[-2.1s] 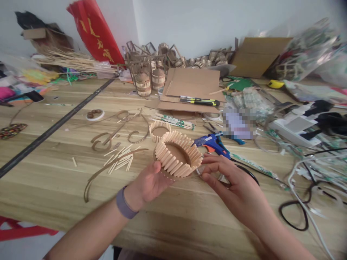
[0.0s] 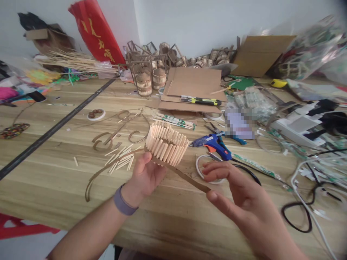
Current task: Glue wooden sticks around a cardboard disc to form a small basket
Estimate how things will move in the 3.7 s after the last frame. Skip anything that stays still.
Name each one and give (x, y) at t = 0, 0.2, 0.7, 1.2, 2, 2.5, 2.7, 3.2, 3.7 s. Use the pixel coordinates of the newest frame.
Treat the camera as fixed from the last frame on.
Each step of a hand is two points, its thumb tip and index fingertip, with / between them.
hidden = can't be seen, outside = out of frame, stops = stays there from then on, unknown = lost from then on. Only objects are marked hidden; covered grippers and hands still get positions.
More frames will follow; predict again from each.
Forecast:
large round wooden-stick basket with cardboard base: (166, 144) (167, 145) (177, 161) (180, 166) (182, 166) (195, 163) (193, 165) (190, 173) (188, 171)
brown cardboard strip: (181, 175) (177, 174) (176, 186) (172, 191) (177, 186) (188, 182) (184, 185) hidden hidden
left hand: (150, 150)/(159, 135) (149, 147)/(164, 137) (151, 154)/(181, 154) (154, 159)/(184, 157) (160, 155)/(191, 159) (175, 162)/(186, 152) (195, 196)/(185, 148) (193, 212)/(173, 139) (190, 208)/(177, 138)
right hand: (204, 189)/(207, 184) (203, 186)/(206, 193) (201, 177)/(201, 184) (199, 179)/(198, 184) (203, 177)/(201, 171) (201, 191)/(189, 155) (194, 193)/(191, 155) (196, 197)/(194, 159) (210, 181)/(202, 164)

